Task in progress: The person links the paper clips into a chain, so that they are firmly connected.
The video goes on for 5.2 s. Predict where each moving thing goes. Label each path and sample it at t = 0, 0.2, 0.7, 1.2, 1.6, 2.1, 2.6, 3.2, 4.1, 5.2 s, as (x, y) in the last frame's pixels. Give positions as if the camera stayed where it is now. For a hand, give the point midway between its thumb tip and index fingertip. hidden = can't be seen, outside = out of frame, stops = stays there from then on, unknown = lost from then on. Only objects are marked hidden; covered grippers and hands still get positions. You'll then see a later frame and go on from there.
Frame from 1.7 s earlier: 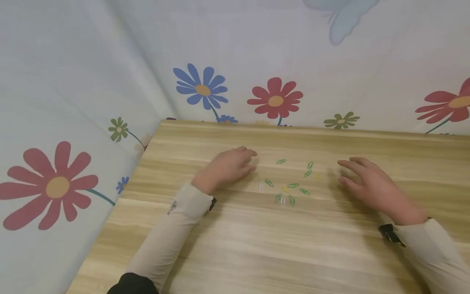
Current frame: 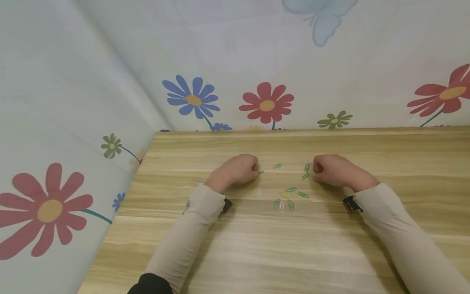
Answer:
green paper clip: (261, 172) (260, 169) (270, 157) (278, 149) (284, 154) (290, 158) (290, 155) (288, 151) (298, 153) (281, 152)
yellow paper clip: (312, 174) (313, 174) (301, 164) (294, 153) (292, 154) (295, 160) (294, 162) (291, 161) (296, 162) hidden
left hand: (249, 172) (250, 169) (260, 160) (269, 154) (276, 156) (281, 162) (282, 160) (279, 156) (284, 159) (275, 160)
right hand: (308, 175) (309, 175) (299, 165) (293, 158) (293, 159) (292, 160) (290, 164) (289, 163) (295, 157) (286, 162)

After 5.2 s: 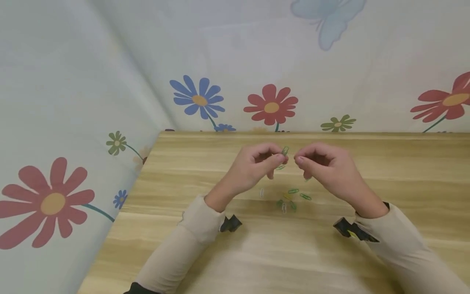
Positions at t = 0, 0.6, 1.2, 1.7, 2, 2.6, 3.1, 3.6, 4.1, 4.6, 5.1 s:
green paper clip: (285, 152) (279, 145) (276, 142) (284, 150) (293, 160) (294, 162) (300, 165) (295, 169) hidden hidden hidden
green paper clip: (293, 191) (293, 191) (291, 185) (301, 162) (301, 157) (302, 159) (309, 157) (304, 163) (296, 157) (293, 156) (293, 154)
left hand: (279, 160) (268, 150) (266, 148) (275, 155) (283, 162) (282, 164) (287, 162) (290, 173) (280, 165) stops
right hand: (290, 162) (289, 188) (289, 184) (294, 159) (296, 162) (297, 163) (305, 158) (301, 164) (307, 151) (306, 164) (304, 168)

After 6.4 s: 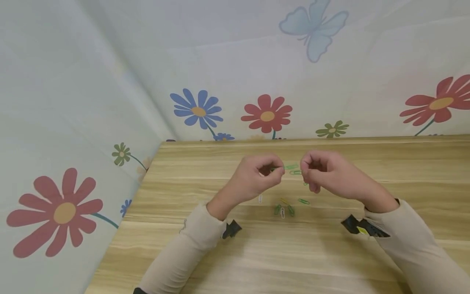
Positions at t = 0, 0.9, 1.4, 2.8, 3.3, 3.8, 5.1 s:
green paper clip: hidden (282, 172) (295, 196) hidden hidden hidden hidden
green paper clip: (290, 167) (293, 169) (296, 186) (266, 166) (266, 163) (267, 163) hidden
green paper clip: (295, 172) (306, 167) (301, 177) (276, 151) (272, 149) (273, 149) (292, 173)
yellow paper clip: (285, 203) (285, 203) (285, 203) (285, 203) (285, 203) (283, 201) (300, 164)
left hand: (278, 173) (281, 177) (291, 182) (268, 161) (267, 160) (268, 161) (280, 178)
right hand: (299, 173) (307, 168) (304, 175) (299, 181) (282, 200) (278, 201) (297, 167)

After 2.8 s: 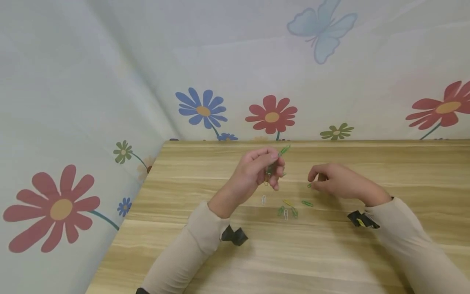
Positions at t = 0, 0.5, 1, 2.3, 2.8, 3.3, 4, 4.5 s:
green paper clip: (284, 150) (282, 149) (283, 149) (300, 172) (300, 171) (298, 171) (301, 168) (294, 184)
yellow paper clip: (288, 203) (288, 203) (287, 202) (308, 165) (307, 165) (304, 169) (314, 165) (305, 176)
left hand: (274, 162) (273, 160) (274, 161) (287, 179) (287, 177) (285, 173) (289, 174) (291, 182)
right hand: (303, 182) (286, 202) (282, 202) (304, 168) (303, 168) (299, 174) (309, 169) (301, 175)

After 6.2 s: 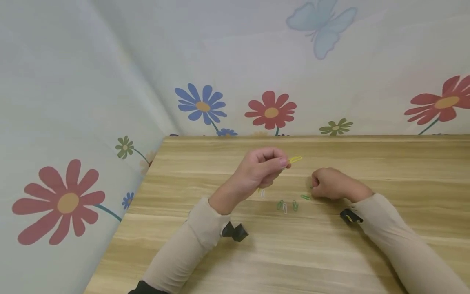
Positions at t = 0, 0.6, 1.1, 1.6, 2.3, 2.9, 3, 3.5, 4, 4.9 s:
yellow paper clip: (259, 190) hidden hidden hidden (272, 203) (271, 201) (269, 200) (271, 199) (277, 205) (281, 209)
yellow paper clip: (296, 159) (299, 161) (299, 166) (298, 168) (296, 165) (297, 163) (298, 163) (298, 168) (295, 164) (300, 168)
green paper clip: (311, 186) (311, 160) (306, 163) (302, 165) (305, 163) (303, 167) (310, 162) (305, 161) stops
left hand: (281, 165) (284, 165) (286, 170) (284, 169) (282, 168) (284, 171) (283, 172) (286, 173) (283, 170) (287, 176)
right hand: (312, 189) (303, 158) (302, 165) (299, 168) (301, 167) (299, 169) (304, 166) (301, 165) stops

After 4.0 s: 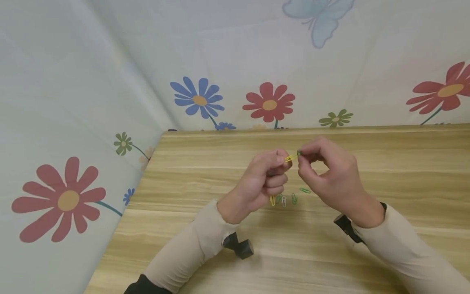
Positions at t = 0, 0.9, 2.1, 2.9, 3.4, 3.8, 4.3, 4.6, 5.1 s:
yellow paper clip: (272, 200) (276, 203) hidden (258, 188) (256, 184) (254, 181) hidden hidden hidden
yellow paper clip: (290, 158) (295, 163) hidden hidden hidden hidden hidden hidden (274, 162)
green paper clip: (299, 154) (301, 153) (298, 166) (284, 148) (280, 143) (283, 148) (287, 150) (294, 158) (292, 160)
green paper clip: (305, 190) (305, 190) (305, 190) (302, 188) (299, 189) (299, 187) (306, 150) (304, 152) (297, 157)
left hand: (278, 165) (283, 171) (289, 175) (277, 160) (272, 154) (273, 155) (276, 157) (283, 164) (283, 165)
right hand: (296, 158) (295, 159) (296, 168) (300, 188) (299, 192) (300, 189) (302, 151) (301, 154) (295, 159)

